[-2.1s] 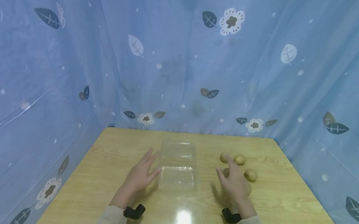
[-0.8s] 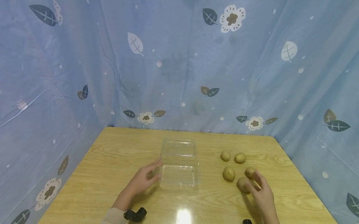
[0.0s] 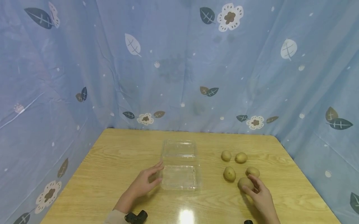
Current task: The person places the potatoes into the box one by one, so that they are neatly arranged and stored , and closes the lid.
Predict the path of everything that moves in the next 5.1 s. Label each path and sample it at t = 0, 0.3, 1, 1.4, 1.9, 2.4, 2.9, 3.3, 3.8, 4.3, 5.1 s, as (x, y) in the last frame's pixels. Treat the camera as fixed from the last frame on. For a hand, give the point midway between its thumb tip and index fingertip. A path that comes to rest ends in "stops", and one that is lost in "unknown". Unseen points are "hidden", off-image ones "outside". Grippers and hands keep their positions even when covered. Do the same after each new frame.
large brownish potato: (245, 185) (245, 184) (246, 184) (248, 183) (245, 179) (229, 173) (213, 167) (203, 163) (188, 161) (178, 160) (173, 164)
right hand: (248, 180) (246, 182) (248, 182) (250, 181) (247, 178) (231, 173) (214, 166) (204, 162) (188, 160) (178, 158) (172, 163)

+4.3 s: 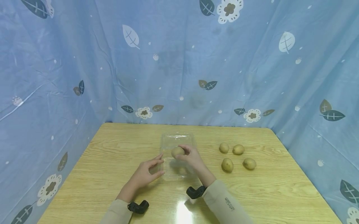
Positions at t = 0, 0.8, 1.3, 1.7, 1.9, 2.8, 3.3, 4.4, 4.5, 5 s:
large brownish potato: (178, 153) (173, 157) (171, 160) (169, 160) (169, 160) (169, 162) stops
right hand: (178, 151) (172, 156) (169, 159) (168, 160) (167, 160) (168, 162) (172, 157) (207, 150) (210, 150) (226, 153)

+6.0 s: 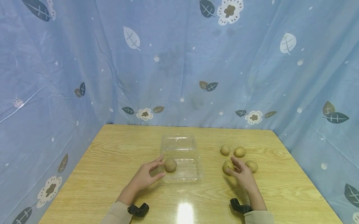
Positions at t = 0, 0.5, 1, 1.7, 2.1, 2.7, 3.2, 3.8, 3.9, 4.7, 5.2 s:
yellow potato with a dark spot: (228, 167) (229, 167) (228, 166) (229, 167) (229, 168) (228, 166) (224, 165) (216, 163) (215, 163) (201, 160) (193, 157)
right hand: (231, 164) (230, 165) (231, 166) (231, 166) (230, 167) (230, 166) (226, 165) (218, 164) (217, 164) (203, 160) (194, 157)

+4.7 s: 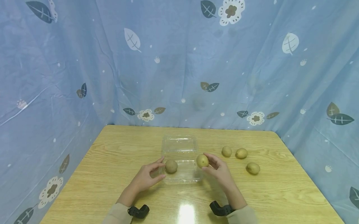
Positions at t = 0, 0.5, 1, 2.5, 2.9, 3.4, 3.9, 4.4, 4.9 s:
yellow potato with a dark spot: (203, 161) (194, 158) (187, 155) (182, 162) (182, 164) stops
right hand: (204, 161) (195, 158) (188, 155) (183, 161) (182, 163) (182, 163) (183, 158) (192, 153) (217, 153)

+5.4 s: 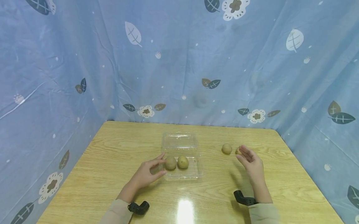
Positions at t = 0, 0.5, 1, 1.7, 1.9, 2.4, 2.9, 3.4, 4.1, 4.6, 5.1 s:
oval yellow potato: (253, 165) (253, 165) (253, 165) (253, 165) (253, 165) (253, 165) (253, 165) (249, 164) (228, 160) (213, 155) (204, 153)
right hand: (241, 151) (256, 154) (261, 157) (257, 161) (256, 161) (256, 163) (255, 164) (250, 162) (229, 159) (213, 154) (204, 153)

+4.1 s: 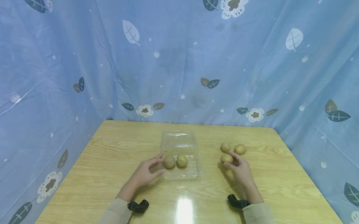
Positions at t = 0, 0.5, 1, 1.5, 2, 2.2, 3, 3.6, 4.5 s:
oval yellow potato: (227, 159) (212, 153) (203, 152) (196, 154) (196, 153) (195, 153) (192, 155) stops
right hand: (227, 158) (212, 152) (202, 152) (196, 153) (195, 153) (195, 153) (193, 156) (192, 158) (189, 155)

